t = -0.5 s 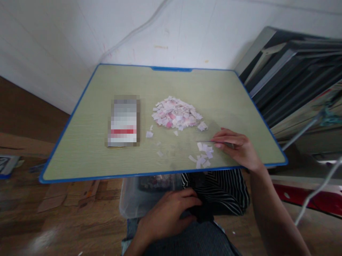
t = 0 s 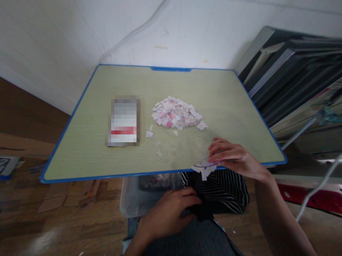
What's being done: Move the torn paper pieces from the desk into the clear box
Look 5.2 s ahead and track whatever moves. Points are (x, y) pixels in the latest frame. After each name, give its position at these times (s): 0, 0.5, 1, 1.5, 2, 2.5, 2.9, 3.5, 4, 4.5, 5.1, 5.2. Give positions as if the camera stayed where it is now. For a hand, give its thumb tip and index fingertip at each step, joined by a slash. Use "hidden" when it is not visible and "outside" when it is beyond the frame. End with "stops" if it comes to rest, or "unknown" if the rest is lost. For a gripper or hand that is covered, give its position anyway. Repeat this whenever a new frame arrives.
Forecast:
clear plastic protractor: (207, 163) (218, 158) (223, 160) (208, 141) (174, 142) (192, 132) (193, 139) (164, 146) (162, 139) (161, 131) (161, 132) (161, 135)
bunch of white paper scraps: (205, 169) (213, 168) hidden hidden hidden hidden hidden hidden hidden hidden hidden hidden
left hand: (191, 218)/(205, 207) (192, 218)/(205, 207) (192, 217)/(205, 207) (183, 213)/(196, 203) (181, 213)/(193, 201) (182, 213)/(194, 201) stops
right hand: (217, 164)/(208, 164) (226, 160)/(221, 158) (231, 164)/(226, 162) (212, 143)/(215, 150) (178, 144)/(185, 153) (196, 133)/(201, 140) (196, 141)/(202, 147) (167, 145)/(175, 149) (164, 138)/(172, 142) (164, 134)/(171, 138) stops

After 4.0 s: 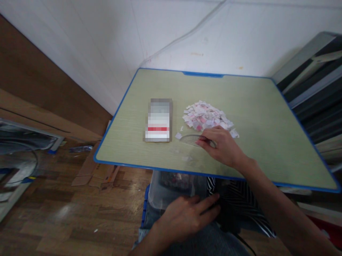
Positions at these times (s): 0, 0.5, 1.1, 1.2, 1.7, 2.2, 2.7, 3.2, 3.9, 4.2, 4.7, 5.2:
clear plastic protractor: (193, 140) (193, 132) (193, 134) (191, 137) (200, 141) (193, 136) (183, 147) (189, 146) (185, 154) (177, 160) (176, 162) (180, 167)
translucent film scraps: (185, 157) (185, 157) (185, 157) (185, 157) (185, 157) (185, 157) (181, 155) (178, 165) (177, 166) (174, 172) (175, 174) hidden
square white paper scrap: (178, 136) (178, 136) (178, 138) (178, 138) (188, 141) (191, 140) (193, 140) (196, 139) stops
right hand: (196, 140)/(202, 145) (196, 136)/(201, 141) (195, 137)/(200, 141) (195, 137)/(199, 141) (205, 141)/(212, 146) (195, 139)/(202, 145) (185, 146)/(189, 151) (193, 150)/(201, 156) (190, 153)/(197, 161) (182, 157)/(188, 162) (180, 162)/(188, 166) (182, 167)/(190, 170)

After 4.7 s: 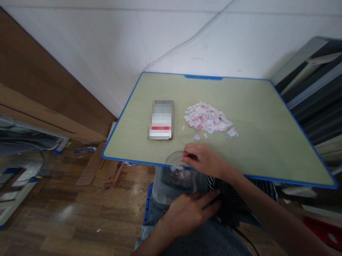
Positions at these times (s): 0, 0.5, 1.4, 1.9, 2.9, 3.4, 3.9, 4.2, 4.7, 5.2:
clear plastic protractor: (178, 159) (182, 163) (210, 135) (221, 133) (247, 166) (231, 159) (196, 171) (198, 141) (201, 131) (258, 171)
square white paper scrap: (197, 137) (197, 137) (197, 137) (218, 147) (242, 175) hidden hidden hidden hidden hidden
tiny paper sliver: (183, 128) (183, 128) (183, 128) (183, 128) (183, 128) (183, 128) (183, 128) (183, 128) (190, 132) (240, 174)
left hand: (209, 212)/(219, 203) (209, 212)/(219, 203) (209, 212)/(219, 203) (208, 211)/(218, 202) (203, 209)/(217, 201) (205, 211)/(218, 202) (210, 211)/(219, 203) (209, 211)/(219, 203) (209, 211)/(218, 203) (205, 209)/(218, 202)
right hand: (182, 159)/(190, 163) (184, 163)/(191, 166) (214, 137)/(220, 143) (227, 136)/(230, 142) (252, 165)/(255, 172) (234, 162)/(241, 168) (199, 172)/(205, 176) (202, 144)/(204, 147) (203, 132)/(204, 135) (266, 171)/(270, 180)

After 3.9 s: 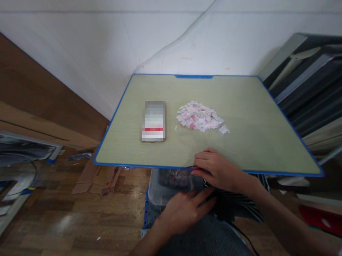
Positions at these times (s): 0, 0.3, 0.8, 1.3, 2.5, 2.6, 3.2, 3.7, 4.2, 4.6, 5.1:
clear plastic protractor: (190, 171) (191, 141) (193, 130) (250, 165) (240, 134) (240, 136) (241, 140) (238, 141) (238, 145) (240, 144) (241, 143)
tiny paper sliver: (176, 128) (176, 128) (183, 132) (233, 170) hidden hidden hidden hidden hidden hidden hidden
pinkish triangular paper scrap: hidden hidden hidden (225, 129) (222, 134) (221, 134) (224, 144) (226, 157) stops
white paper scrap: hidden hidden hidden hidden hidden hidden (218, 140) (218, 140) (219, 147) (222, 145) (221, 143)
left hand: (206, 209)/(214, 200) (206, 209)/(215, 200) (205, 209)/(214, 200) (202, 207)/(214, 199) (195, 204)/(214, 198) stops
right hand: (193, 171)/(199, 174) (194, 143)/(196, 146) (195, 131)/(196, 134) (257, 165)/(261, 173) (241, 135)/(246, 140) (241, 136)/(246, 142) (244, 140)/(251, 147) (243, 144)/(244, 148) (241, 144)/(242, 148) (244, 144)/(248, 149) (246, 142)/(251, 149)

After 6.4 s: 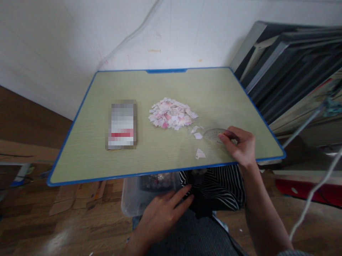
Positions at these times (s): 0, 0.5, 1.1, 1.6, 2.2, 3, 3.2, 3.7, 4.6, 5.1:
white paper scrap: (198, 136) (194, 144) stops
small white paper scrap: hidden (204, 134) (203, 138) (200, 142) (199, 142) (204, 132) (204, 132) (204, 133) (202, 140) (202, 140)
right hand: (220, 135)/(226, 142) (223, 135)/(229, 142) (222, 137)/(229, 144) (222, 138)/(230, 146) (221, 137)/(227, 144) (224, 135)/(228, 142) (223, 135)/(228, 142) (223, 136)/(228, 143) (222, 135)/(227, 142) (215, 137)/(217, 142)

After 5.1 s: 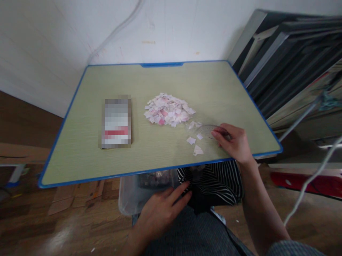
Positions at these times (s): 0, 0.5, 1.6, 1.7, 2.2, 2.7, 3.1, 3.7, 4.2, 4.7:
white paper scrap: (191, 141) (196, 139) (197, 136) (197, 135) (199, 134) (201, 133) (198, 137) (197, 139) (200, 135) (197, 133)
small white paper scrap: (199, 137) (199, 137) (200, 133) (200, 132) (201, 131) (200, 129) (196, 133) (196, 134) (200, 128) (200, 127)
right hand: (212, 133)/(215, 138) (216, 137)/(221, 143) (215, 135)/(222, 143) (216, 135)/(223, 143) (214, 136)/(218, 142) (217, 132)/(221, 139) (214, 135)/(219, 142) (217, 135)/(223, 142) (218, 135)/(223, 142) (213, 140)/(213, 144)

